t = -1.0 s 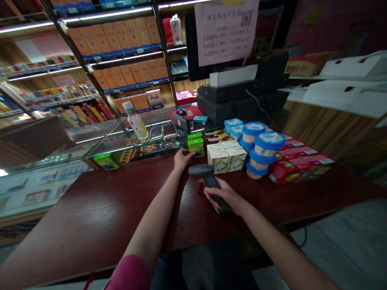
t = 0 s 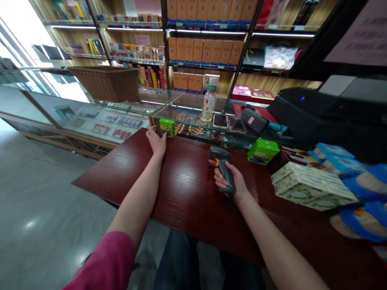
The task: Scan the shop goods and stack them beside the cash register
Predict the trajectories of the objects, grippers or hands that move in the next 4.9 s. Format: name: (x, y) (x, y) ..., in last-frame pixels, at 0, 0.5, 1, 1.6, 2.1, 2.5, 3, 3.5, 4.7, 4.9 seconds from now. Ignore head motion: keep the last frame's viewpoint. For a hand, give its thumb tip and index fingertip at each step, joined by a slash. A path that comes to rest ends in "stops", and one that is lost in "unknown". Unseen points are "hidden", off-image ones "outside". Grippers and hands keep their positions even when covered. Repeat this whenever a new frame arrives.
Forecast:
gray handheld barcode scanner: (223, 165) (215, 161) (238, 167) (232, 168) (242, 168) (285, 194) (296, 210) (370, 246) (265, 180) (265, 178)
small bright green box: (167, 127) (174, 131) (195, 148) (193, 148) (202, 147) (234, 157) (260, 157) (268, 159) stops
white and pale green carton: (299, 190) (299, 190) (299, 190) (299, 190) (299, 190) (299, 190) (299, 190) (299, 190) (221, 156) (205, 146)
left hand: (166, 134)/(158, 126) (175, 136)/(168, 129) (195, 154)/(191, 144) (194, 153)/(190, 144) (200, 154)/(195, 145) (231, 164)/(229, 153) (254, 164)/(250, 159) (285, 186)/(278, 171) (220, 161)/(213, 152) (206, 149)/(197, 146)
right hand: (223, 163)/(213, 163) (214, 158)/(208, 156) (230, 170)/(228, 165) (227, 174)/(222, 169) (234, 171)/(231, 166) (275, 200)/(267, 189) (290, 220)/(276, 203) (341, 244)/(336, 236) (259, 183)/(251, 176) (259, 184)/(252, 178)

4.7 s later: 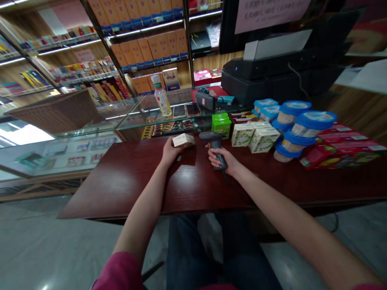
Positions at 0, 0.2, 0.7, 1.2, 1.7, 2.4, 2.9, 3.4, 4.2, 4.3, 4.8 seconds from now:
gray handheld barcode scanner: (215, 146) (215, 144) (211, 148) (206, 152) (210, 150) (209, 152) (207, 151) (207, 150) (206, 149) (209, 149) (256, 162)
white and pale green carton: (183, 141) (169, 138) (184, 144) (177, 137) (176, 137) (162, 138) (155, 138) (145, 137) (133, 132) stops
left hand: (186, 145)/(178, 140) (173, 140)/(164, 141) (185, 152)/(182, 140) (180, 137)/(178, 138) (179, 143)/(170, 133) (158, 141)/(156, 135) (155, 140)/(147, 133) (154, 138)/(141, 138) (144, 136)/(127, 134) (144, 138)/(124, 136) (217, 142)/(213, 126)
right hand: (211, 150)/(207, 147) (212, 151)/(208, 148) (207, 155)/(204, 152) (201, 162)/(200, 157) (204, 158)/(202, 153) (203, 160)/(201, 155) (202, 159)/(201, 155) (201, 157)/(205, 159) (201, 157)/(204, 156) (203, 156)/(205, 153) (246, 165)/(244, 159)

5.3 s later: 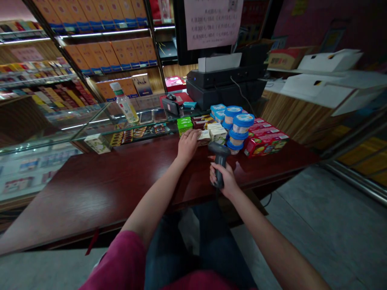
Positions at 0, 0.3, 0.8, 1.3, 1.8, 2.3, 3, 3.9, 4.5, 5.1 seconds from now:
gray handheld barcode scanner: (220, 158) (206, 155) (167, 147) (166, 148) (165, 148) (162, 151) stops
white and pale green carton: (203, 138) (178, 149) (132, 145) (131, 146) (136, 143) (136, 144) (139, 146) (120, 152) (118, 149) (98, 154)
left hand: (199, 142)/(201, 134) (166, 153)/(171, 145) (131, 146)/(123, 141) (134, 142)/(131, 143) (136, 142)/(135, 142) (128, 141)/(132, 146) (130, 140)/(134, 146) (124, 156)/(116, 147) (120, 151)/(114, 147) (109, 154)/(91, 152)
right hand: (211, 164)/(212, 158) (197, 162)/(198, 156) (161, 153)/(161, 151) (161, 154)/(161, 152) (161, 155)/(161, 152) (158, 158)/(157, 155) (156, 159)/(157, 156) (157, 159)/(160, 156) (157, 161)/(159, 157) (156, 161)/(161, 159)

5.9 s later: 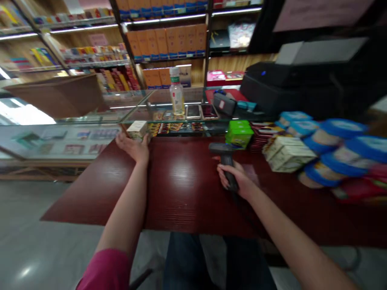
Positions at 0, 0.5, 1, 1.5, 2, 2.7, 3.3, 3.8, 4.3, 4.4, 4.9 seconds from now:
gray handheld barcode scanner: (226, 159) (323, 204) (364, 222) (225, 157) (222, 151) (222, 152) (214, 158) (216, 157) stops
white and pale green carton: (291, 156) (291, 156) (274, 165) (179, 138) (183, 140) (185, 142) (181, 135) (184, 138) (179, 141) (179, 139) (173, 141)
left hand: (149, 136)/(125, 130) (271, 158)/(278, 137) (259, 166)/(267, 154) (176, 138)/(170, 129) (179, 138)/(169, 127) (187, 146)/(180, 137) (185, 139)/(182, 136) (188, 144)/(184, 137) (179, 150)/(175, 136) (186, 148)/(173, 131) (176, 144)/(170, 134)
right hand: (219, 167)/(217, 161) (305, 208)/(299, 193) (339, 227)/(328, 206) (220, 165)/(216, 158) (215, 156)/(213, 152) (216, 158)/(212, 154) (208, 168)/(206, 162) (209, 166)/(208, 160) (211, 165)/(208, 158) stops

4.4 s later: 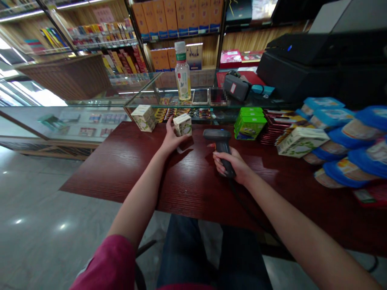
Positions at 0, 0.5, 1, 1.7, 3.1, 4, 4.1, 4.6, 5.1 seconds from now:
gray handheld barcode scanner: (221, 145) (223, 147) (223, 148) (222, 149) (351, 195) (224, 142) (226, 139) (225, 140) (214, 148)
white and pale green carton: (183, 126) (177, 128) (163, 128) (137, 126) stops
white and pale green carton: (302, 142) (302, 142) (302, 142) (302, 142) (312, 143) (182, 128) (182, 129) (187, 127) (189, 129)
left hand: (189, 135)/(177, 117) (180, 131)/(174, 120) (173, 135)/(157, 126) (147, 132)/(131, 125) (300, 144)/(326, 135) (176, 126)/(177, 118) (176, 125)/(178, 118) (184, 133)/(182, 118) (188, 134)/(186, 125)
right hand: (214, 154)/(211, 147) (215, 154)/(213, 147) (216, 156)/(214, 150) (213, 155)/(214, 152) (341, 202)/(321, 184) (222, 147)/(219, 144) (221, 146)/(217, 142) (219, 146)/(214, 142) (210, 156)/(206, 151)

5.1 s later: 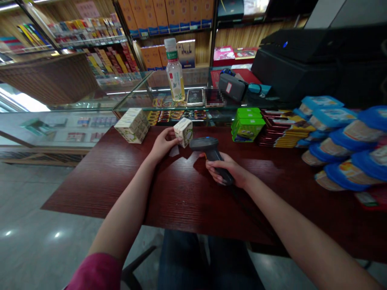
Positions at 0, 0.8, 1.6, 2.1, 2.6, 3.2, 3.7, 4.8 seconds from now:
gray handheld barcode scanner: (212, 154) (214, 154) (215, 152) (217, 152) (218, 150) (220, 152) hidden (250, 161)
white and pale green carton: (184, 132) (183, 133) (179, 133) (174, 138) (171, 135) (122, 149) (116, 141) (112, 143)
left hand: (183, 138)/(181, 128) (186, 135)/(181, 128) (179, 131)/(178, 126) (172, 133)/(169, 124) (182, 140)/(165, 123) (139, 148)/(116, 139) (131, 143)/(109, 132) (183, 151)/(176, 134)
right hand: (207, 163)/(203, 156) (209, 164)/(205, 157) (208, 164)/(206, 156) (210, 162)/(207, 154) (213, 159)/(209, 153) (213, 161)/(211, 156) unknown

